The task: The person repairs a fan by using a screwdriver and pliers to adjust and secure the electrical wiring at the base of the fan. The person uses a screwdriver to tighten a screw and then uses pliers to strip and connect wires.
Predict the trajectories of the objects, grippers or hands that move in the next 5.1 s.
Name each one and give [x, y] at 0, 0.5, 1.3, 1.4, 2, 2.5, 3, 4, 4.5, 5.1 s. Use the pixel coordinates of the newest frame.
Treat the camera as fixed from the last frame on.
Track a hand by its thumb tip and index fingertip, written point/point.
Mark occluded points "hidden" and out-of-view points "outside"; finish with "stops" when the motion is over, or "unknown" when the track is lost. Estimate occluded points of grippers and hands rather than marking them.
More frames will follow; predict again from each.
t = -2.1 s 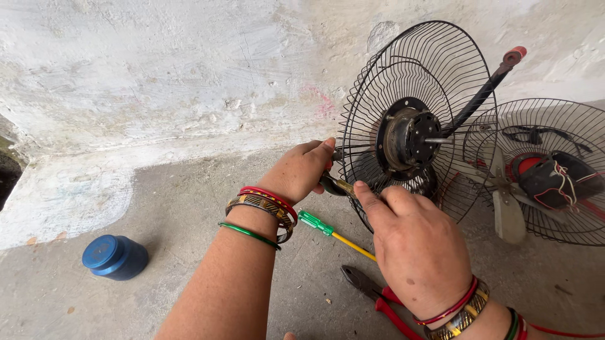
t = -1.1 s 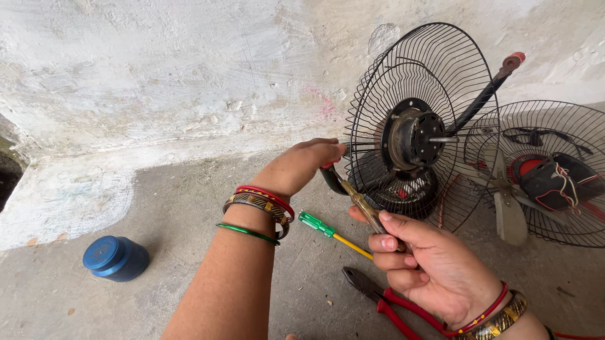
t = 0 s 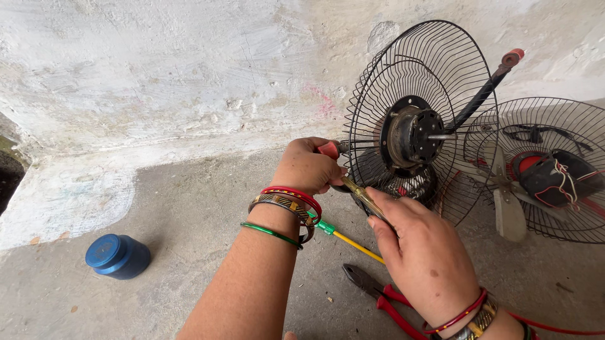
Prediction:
amber tester screwdriver: [363, 196] [372, 208] [367, 204] [367, 204] [368, 198] [363, 194] [364, 198] [371, 204] stops
left hand: [341, 172]/[334, 155] [341, 146]/[343, 144] [339, 130]/[342, 157] [340, 130]/[339, 160] [342, 135]/[343, 145] [340, 137]/[339, 148] [345, 171]/[345, 147] [328, 114]/[341, 126] [342, 131]/[348, 132] [341, 131]/[348, 134]
right hand: [373, 221]/[370, 193] [393, 216]/[361, 220] [382, 212]/[360, 217] [383, 213]/[360, 218] [377, 218]/[373, 201] [373, 217]/[370, 185] [374, 214]/[368, 187] [388, 208]/[365, 214] [389, 214]/[366, 217] [389, 216]/[365, 218]

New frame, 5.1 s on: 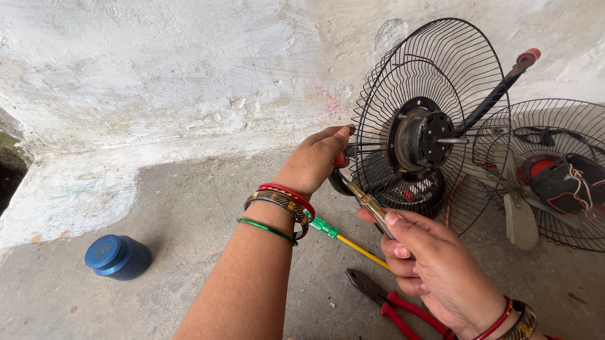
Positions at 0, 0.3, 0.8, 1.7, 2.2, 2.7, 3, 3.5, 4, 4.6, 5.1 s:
amber tester screwdriver: [372, 208] [370, 210] [371, 207] [368, 209] [370, 199] [376, 208] [366, 201] [374, 208] [375, 213] [355, 192] [376, 209]
right hand: [393, 217]/[369, 219] [390, 220]/[365, 224] [390, 216]/[361, 218] [373, 228]/[368, 205] [379, 225]/[375, 190] [395, 210]/[387, 216] [379, 214]/[376, 203] [388, 220]/[386, 200] [396, 203]/[369, 212] [369, 223]/[364, 193] [388, 208]/[385, 211]

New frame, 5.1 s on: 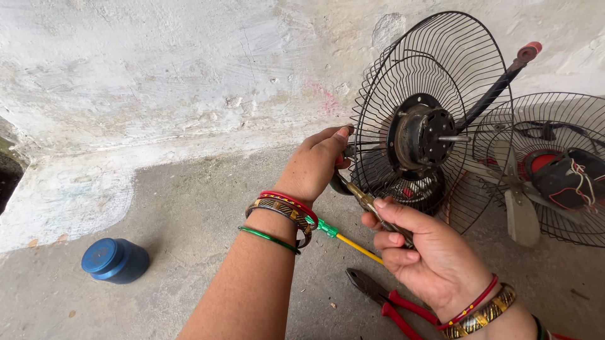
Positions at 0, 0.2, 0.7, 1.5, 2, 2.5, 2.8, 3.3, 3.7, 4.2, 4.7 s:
amber tester screwdriver: [373, 207] [373, 210] [369, 200] [366, 207] [359, 200] [356, 204] [356, 205] [356, 205] [360, 205] [345, 185] [366, 214]
left hand: [343, 132]/[348, 132] [344, 132]/[349, 132] [349, 133]/[351, 129] [331, 136]/[344, 135] stops
right hand: [386, 206]/[382, 208] [388, 205]/[377, 211] [371, 207]/[373, 196] [382, 217]/[366, 206] [367, 212]/[357, 190] [365, 212]/[353, 193] [367, 214]/[352, 197] [367, 212]/[353, 195] [369, 208]/[357, 194] [363, 216]/[352, 191] [376, 205]/[372, 208]

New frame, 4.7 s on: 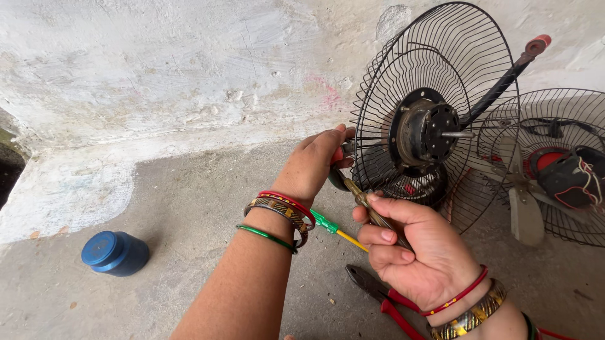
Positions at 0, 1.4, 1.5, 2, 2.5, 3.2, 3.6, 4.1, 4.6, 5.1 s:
amber tester screwdriver: [370, 208] [381, 211] [376, 209] [374, 202] [379, 195] [378, 206] [371, 199] [374, 201] [377, 209] [377, 215]
left hand: [339, 126]/[355, 134] [350, 168]/[342, 149] [352, 166]/[343, 148] [306, 93]/[329, 102] [347, 119]/[354, 111] [342, 126]/[352, 119] [345, 123]/[355, 114] [342, 126]/[354, 119] [342, 128]/[360, 123] [341, 130]/[360, 133]
right hand: [380, 200]/[376, 202] [386, 200]/[379, 197] [396, 203]/[368, 215] [398, 207]/[363, 211] [390, 216]/[382, 200] [397, 206]/[367, 212] [377, 216]/[363, 206] [376, 211]/[371, 203] [396, 209]/[377, 214] [388, 215]/[367, 225]

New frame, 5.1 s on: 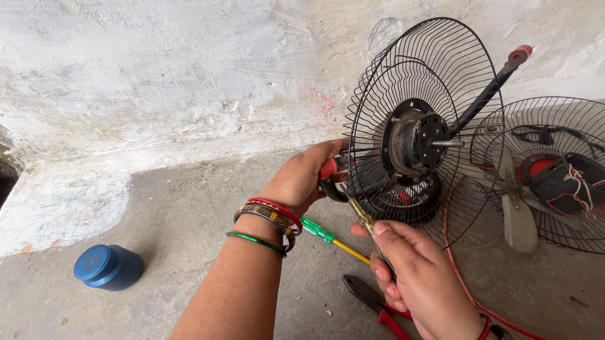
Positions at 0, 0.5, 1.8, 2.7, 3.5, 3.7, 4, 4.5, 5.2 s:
amber tester screwdriver: [368, 225] [360, 220] [365, 213] [357, 209] [363, 217] [346, 202] [346, 197] [350, 205] [425, 274]
left hand: [333, 142]/[351, 144] [333, 145]/[350, 148] [329, 143]/[348, 146] [330, 144]/[351, 145] [330, 147]/[349, 146] [330, 151]/[350, 146] [329, 149]/[349, 144] [331, 157]/[350, 141] [331, 135]/[351, 138]
right hand: [378, 224]/[359, 234] [369, 220]/[345, 231] [382, 211]/[364, 202] [370, 222]/[361, 208] [374, 213]/[363, 209] [360, 226]/[356, 206] [368, 225]/[360, 210] [365, 244]/[362, 238] [430, 280]/[421, 261]

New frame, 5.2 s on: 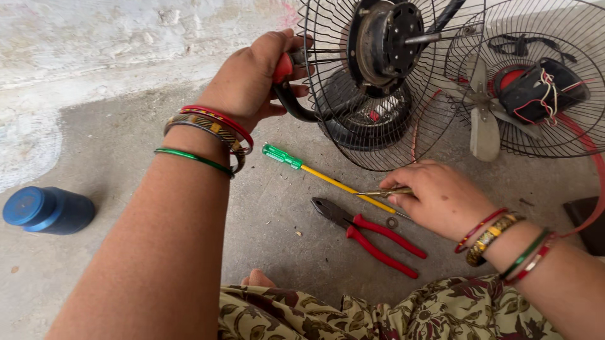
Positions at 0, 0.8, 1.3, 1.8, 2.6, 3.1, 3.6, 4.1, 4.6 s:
red-handled pliers: [353, 225] [353, 225] [348, 226] [323, 211] [331, 173] [324, 120] [388, 161] [454, 127] [429, 101]
black table fan with wire guard: [388, 41] [384, 42] [384, 43] [379, 41] [377, 47] [380, 49] [378, 47] [382, 49] [377, 50]
left hand: [281, 35]/[307, 46] [267, 32]/[298, 40] [270, 32]/[301, 41] [275, 46]/[303, 55] [282, 54]/[306, 58] [285, 61]/[307, 57] [277, 33]/[300, 66] [276, 44]/[295, 69] [275, 54]/[294, 70]
right hand: [390, 201]/[382, 184] [362, 238]/[380, 215] [363, 260]/[370, 221] [367, 247]/[339, 218] [390, 188]/[358, 213] [431, 155]/[374, 186] [418, 223]/[410, 148] [457, 166]/[441, 178] [440, 165]/[417, 155]

